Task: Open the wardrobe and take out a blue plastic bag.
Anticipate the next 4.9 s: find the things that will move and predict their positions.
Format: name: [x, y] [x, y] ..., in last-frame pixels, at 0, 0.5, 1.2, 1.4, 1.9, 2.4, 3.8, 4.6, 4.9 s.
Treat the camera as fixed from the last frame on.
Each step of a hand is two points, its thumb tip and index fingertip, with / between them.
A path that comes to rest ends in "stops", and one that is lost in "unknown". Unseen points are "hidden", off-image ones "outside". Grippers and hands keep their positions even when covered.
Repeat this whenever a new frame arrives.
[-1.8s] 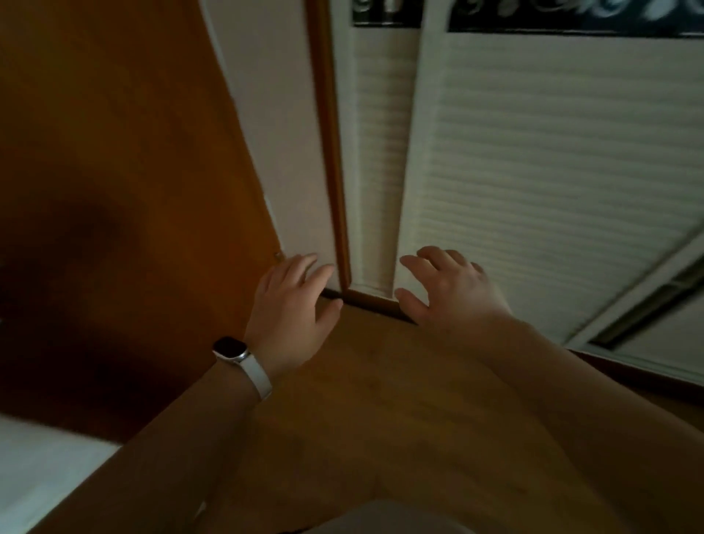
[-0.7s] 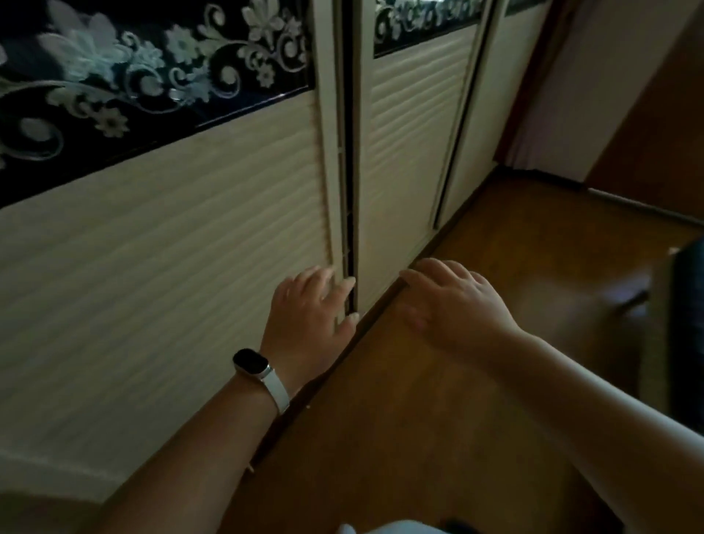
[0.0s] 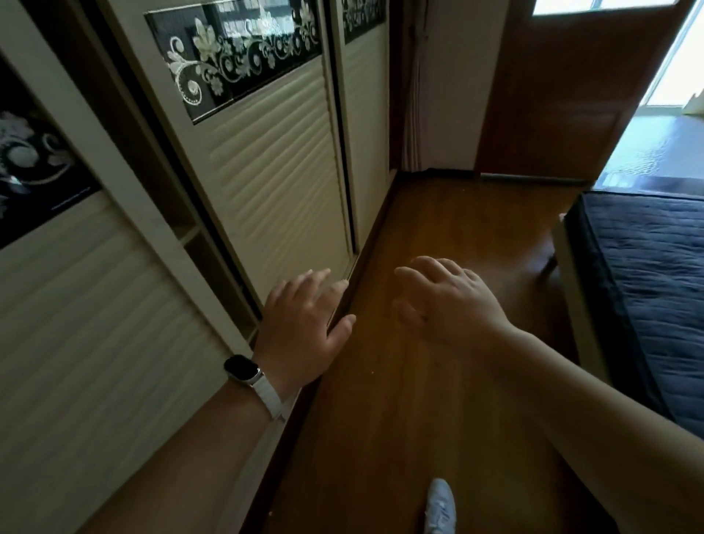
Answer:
white sliding wardrobe door with black floral band: [365, 88] [365, 88] [365, 88] [365, 88] [365, 88] [365, 88] outside [358, 6] [368, 4]
left hand: [352, 316]/[341, 287] [424, 205]/[411, 190] [416, 139]/[414, 124] [413, 126]/[412, 113] [424, 115]/[422, 104] [433, 86]/[426, 82] [340, 12]/outside [351, 11]/outside [358, 8]/outside
right hand: [394, 301]/[396, 271] [467, 194]/[462, 180] [442, 125]/[445, 115] [436, 117]/[439, 109] [446, 97]/[446, 94] [452, 75]/[449, 72] [343, 20]/[341, 1] [350, 17]/outside [355, 16]/outside

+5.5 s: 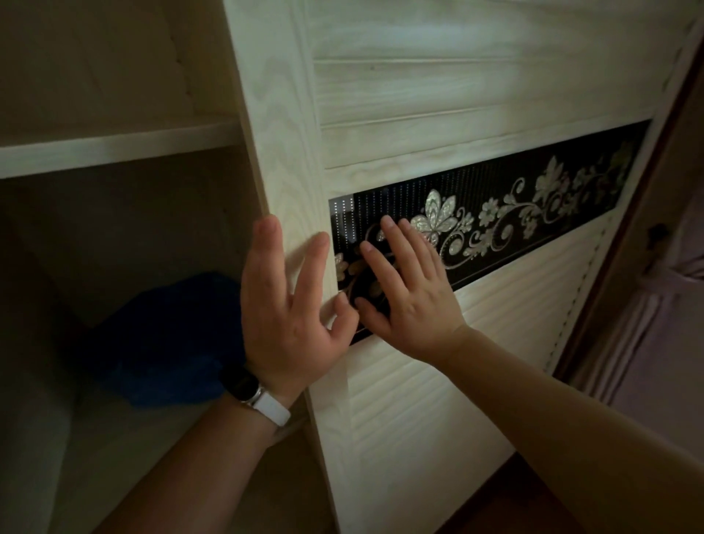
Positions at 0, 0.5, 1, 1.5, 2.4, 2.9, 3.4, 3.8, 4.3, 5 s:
white sliding wardrobe door with black floral band: [479, 226] [476, 282] stops
blue plastic bag: [176, 339] [176, 339] [176, 339] [176, 339] [163, 365] [157, 385] [117, 446] outside hidden hidden
left hand: [341, 284]/[321, 230] [327, 303]/[311, 248] [198, 388]/[190, 352] [200, 425]/[195, 392] [201, 436]/[209, 434] [165, 477]/[172, 464] outside outside unknown
right hand: [356, 289]/[368, 235] [355, 282]/[364, 241] [212, 385]/[213, 338] [227, 413]/[243, 399] [207, 458]/[207, 456] [201, 477]/[198, 466] [228, 523]/[223, 528] outside unknown

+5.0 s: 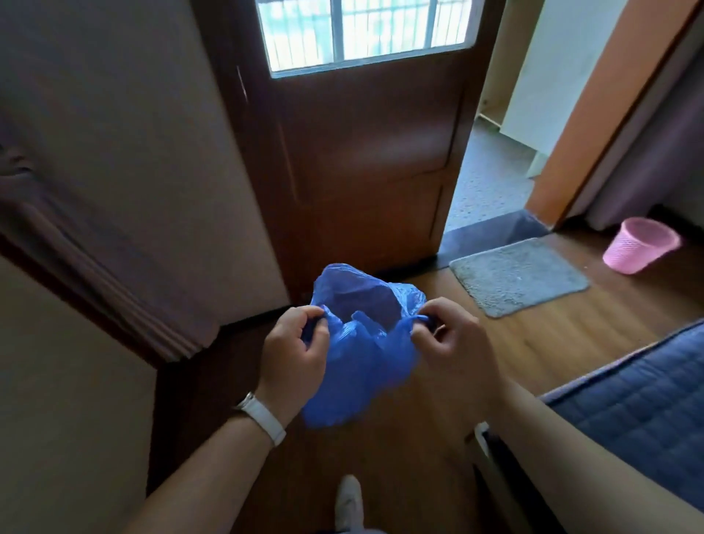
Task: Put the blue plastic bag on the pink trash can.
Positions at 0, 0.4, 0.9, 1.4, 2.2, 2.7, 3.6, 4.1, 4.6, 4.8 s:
blue plastic bag: [357, 341] [416, 226] [496, 177] [597, 98] outside outside outside outside outside outside
left hand: [321, 322]/[326, 315] [395, 227]/[397, 224] [461, 188]/[464, 185] [549, 132]/[556, 126] [685, 101]/[690, 99] outside outside outside outside outside
right hand: [419, 322]/[418, 326] [477, 247]/[476, 251] [535, 208]/[533, 212] [612, 149]/[612, 149] outside outside outside outside outside outside

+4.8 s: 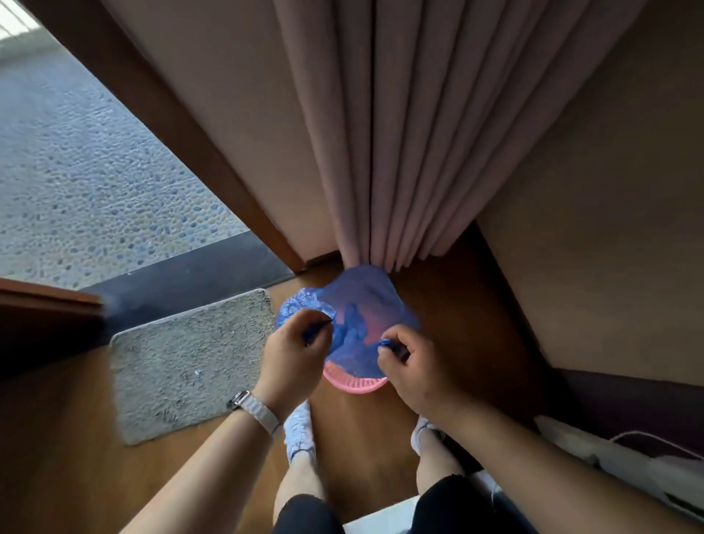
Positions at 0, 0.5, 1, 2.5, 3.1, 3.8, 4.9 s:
blue plastic bag: [354, 319] [355, 327] [356, 376] [363, 363] [362, 368] [362, 360] [359, 359]
left hand: [327, 329]/[335, 317] [346, 345]/[349, 344] [349, 388]/[351, 387] [359, 368]/[355, 350] [358, 383]/[353, 383] [320, 354]/[322, 348] [343, 371]/[343, 347]
right hand: [380, 349]/[381, 347] [365, 352]/[364, 353] [363, 394]/[369, 384] [373, 353]/[372, 335] [374, 364]/[373, 343] [397, 351]/[396, 345] [384, 376]/[380, 373]

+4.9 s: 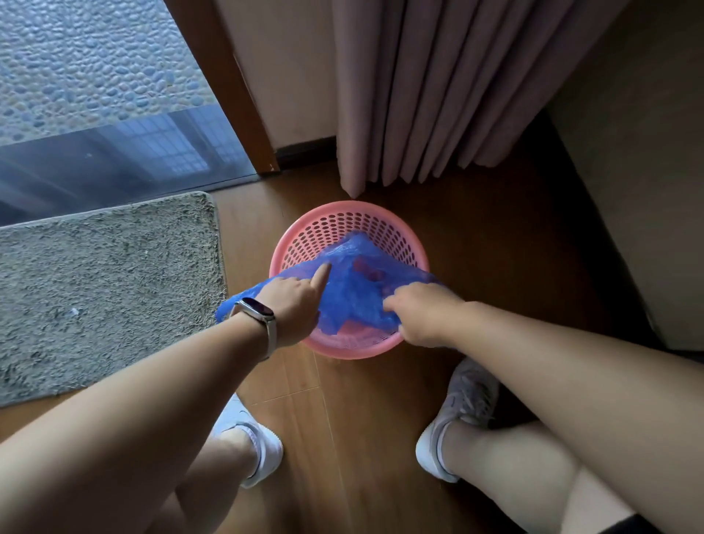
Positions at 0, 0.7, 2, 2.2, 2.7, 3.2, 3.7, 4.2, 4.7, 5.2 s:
blue plastic bag: [350, 286] [350, 306] [349, 306] [353, 326] [351, 329] [350, 319] [356, 335] [357, 339] [350, 331] [361, 267]
pink perforated trash can: [350, 280] [350, 280] [352, 320] [362, 347] [360, 346] [360, 346] [358, 362] [358, 367] [353, 349] [358, 276]
left hand: [317, 309]/[321, 263] [271, 352]/[277, 359] [277, 312]/[283, 275] [286, 319]/[293, 295] [314, 299]/[312, 293] [290, 272]/[274, 293] [289, 297]/[282, 300] [316, 313]/[318, 288] [315, 284]/[306, 279] [297, 283]/[284, 249]
right hand: [398, 322]/[389, 317] [445, 332]/[439, 341] [416, 306]/[408, 264] [418, 319]/[407, 292] [398, 293]/[394, 276] [385, 257]/[394, 267] [396, 275]/[396, 278] [382, 295]/[384, 283] [388, 289]/[393, 290] [417, 253]/[419, 250]

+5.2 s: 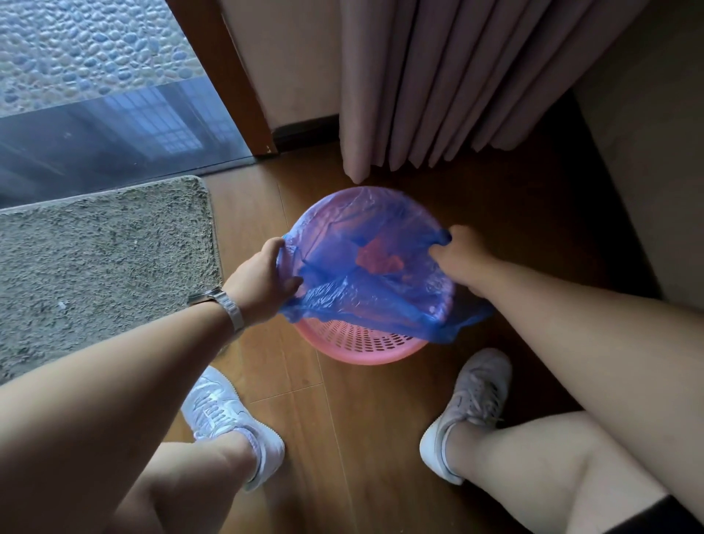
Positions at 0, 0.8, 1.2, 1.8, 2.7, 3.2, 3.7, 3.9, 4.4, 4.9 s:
blue plastic bag: [368, 264] [367, 270] [366, 285] [366, 272] [359, 252] [354, 265] [357, 266] [355, 273] [367, 276] [371, 364]
pink perforated trash can: [365, 275] [366, 277] [366, 284] [367, 271] [360, 252] [355, 267] [357, 266] [355, 273] [368, 276] [375, 368]
left hand: [299, 282]/[284, 245] [319, 339]/[311, 329] [318, 360]/[319, 361] [314, 337]/[299, 330] [309, 312]/[315, 315] [315, 344]/[319, 304] [281, 271]/[276, 233] [280, 271]/[272, 256] [304, 281]/[295, 229] [264, 366]/[258, 277]
right hand: [430, 249]/[432, 245] [412, 339]/[413, 328] [419, 363]/[418, 370] [424, 334]/[421, 315] [416, 300]/[416, 308] [418, 320]/[408, 288] [425, 270]/[434, 252] [421, 268]/[430, 253] [434, 270]/[441, 243] [438, 348]/[449, 266]

